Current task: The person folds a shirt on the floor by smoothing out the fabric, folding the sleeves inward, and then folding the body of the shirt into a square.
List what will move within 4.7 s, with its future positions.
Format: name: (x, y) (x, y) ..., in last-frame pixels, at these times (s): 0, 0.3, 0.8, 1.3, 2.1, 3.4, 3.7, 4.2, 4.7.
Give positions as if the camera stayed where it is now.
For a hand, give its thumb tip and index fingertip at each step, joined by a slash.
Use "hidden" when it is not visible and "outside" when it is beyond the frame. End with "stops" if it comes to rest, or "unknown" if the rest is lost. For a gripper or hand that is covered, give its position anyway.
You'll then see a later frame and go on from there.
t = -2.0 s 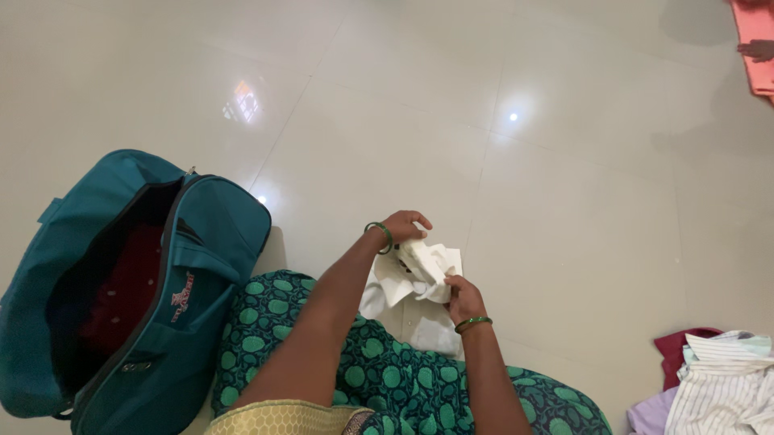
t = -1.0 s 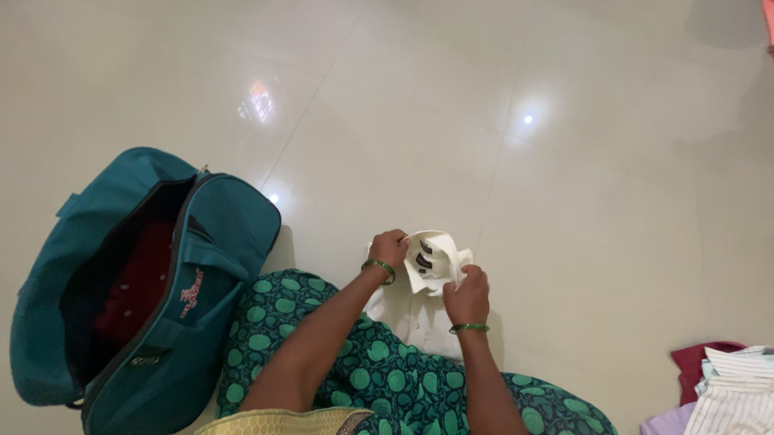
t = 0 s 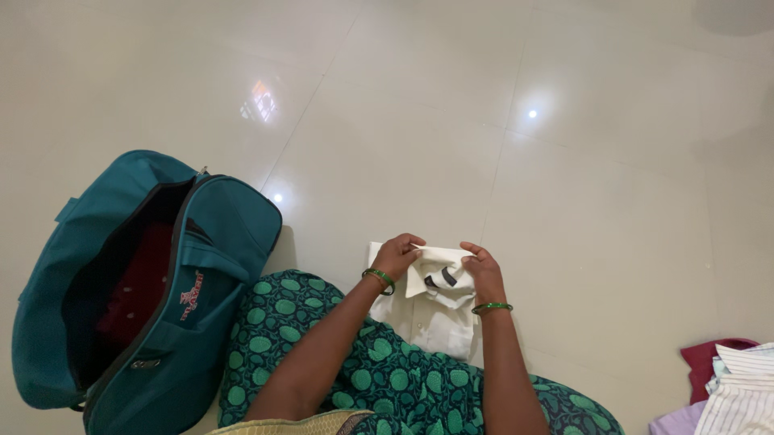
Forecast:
left hand: (418, 251)/(419, 243) (414, 249)/(419, 235) (414, 257)/(415, 234) (415, 271)/(407, 260) (415, 274)/(420, 260) (426, 239)/(422, 233) (416, 234)/(404, 211) (428, 296)/(441, 290) (465, 232)/(444, 231)
right hand: (462, 259)/(461, 245) (471, 258)/(473, 251) (474, 254)/(474, 247) (457, 257)/(459, 254) (470, 254)/(472, 251) (463, 258)/(471, 255) (479, 253)/(486, 241) (496, 261)/(492, 254) (474, 276)/(470, 274)

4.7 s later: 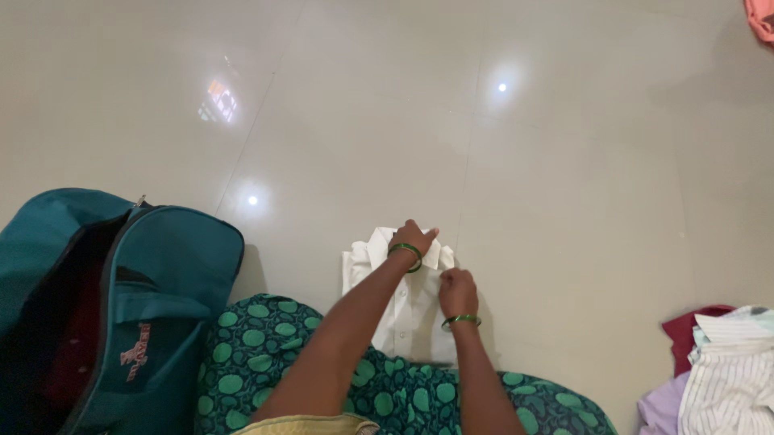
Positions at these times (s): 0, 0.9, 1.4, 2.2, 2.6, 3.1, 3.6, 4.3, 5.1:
left hand: (435, 230)/(415, 231) (426, 234)/(409, 210) (419, 235)/(406, 206) (353, 246)/(349, 245) (357, 246)/(354, 246) (347, 249)/(343, 231) (355, 283)/(341, 273) (357, 283)/(351, 282) (358, 280)/(352, 278)
right hand: (449, 276)/(445, 274) (438, 297)/(443, 278) (435, 295)/(440, 275) (383, 312)/(378, 294) (355, 357)/(347, 319) (367, 353)/(349, 330) (460, 291)/(463, 292) (439, 302)/(449, 312) (434, 302)/(438, 315)

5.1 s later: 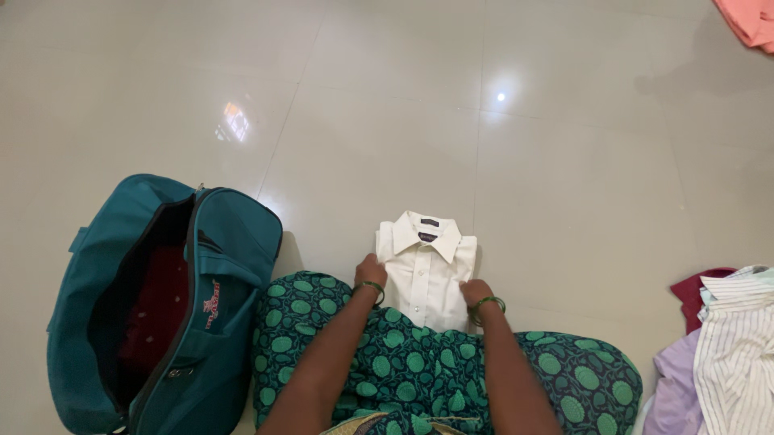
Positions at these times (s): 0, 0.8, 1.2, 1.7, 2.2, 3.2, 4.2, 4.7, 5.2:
left hand: (384, 259)/(378, 258) (435, 317)/(418, 259) (435, 305)/(398, 260) (439, 307)/(394, 260) (436, 318)/(399, 262) (439, 311)/(400, 256) (439, 309)/(405, 256) (433, 311)/(400, 262) (432, 313)/(398, 262)
right hand: (455, 276)/(459, 288) (451, 279)/(456, 298) (458, 279)/(463, 282) (462, 303)/(461, 298) (464, 246)/(463, 264) (469, 231)/(477, 236) (429, 255)/(434, 231) (432, 247)/(441, 221) (395, 244)/(396, 219)

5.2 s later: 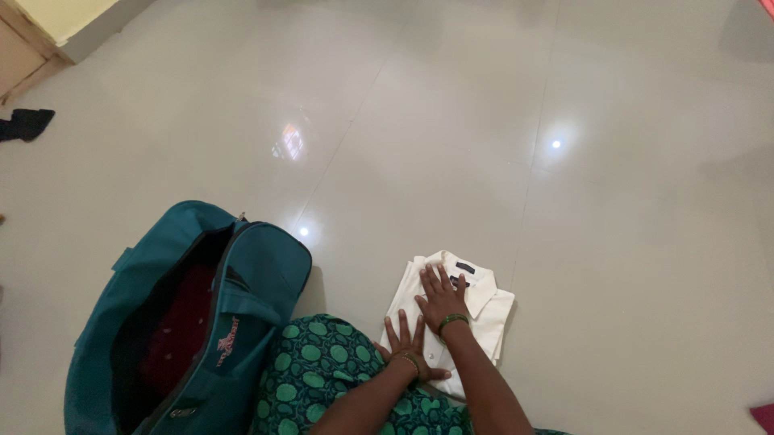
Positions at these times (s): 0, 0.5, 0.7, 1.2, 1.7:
left hand: (448, 380)/(419, 315) (452, 379)/(422, 320) (450, 378)/(420, 317) (453, 379)/(422, 315) (423, 319)/(402, 297)
right hand: (418, 297)/(423, 269) (405, 311)/(412, 281) (405, 304)/(412, 276) (460, 315)/(480, 290) (478, 324)/(498, 304)

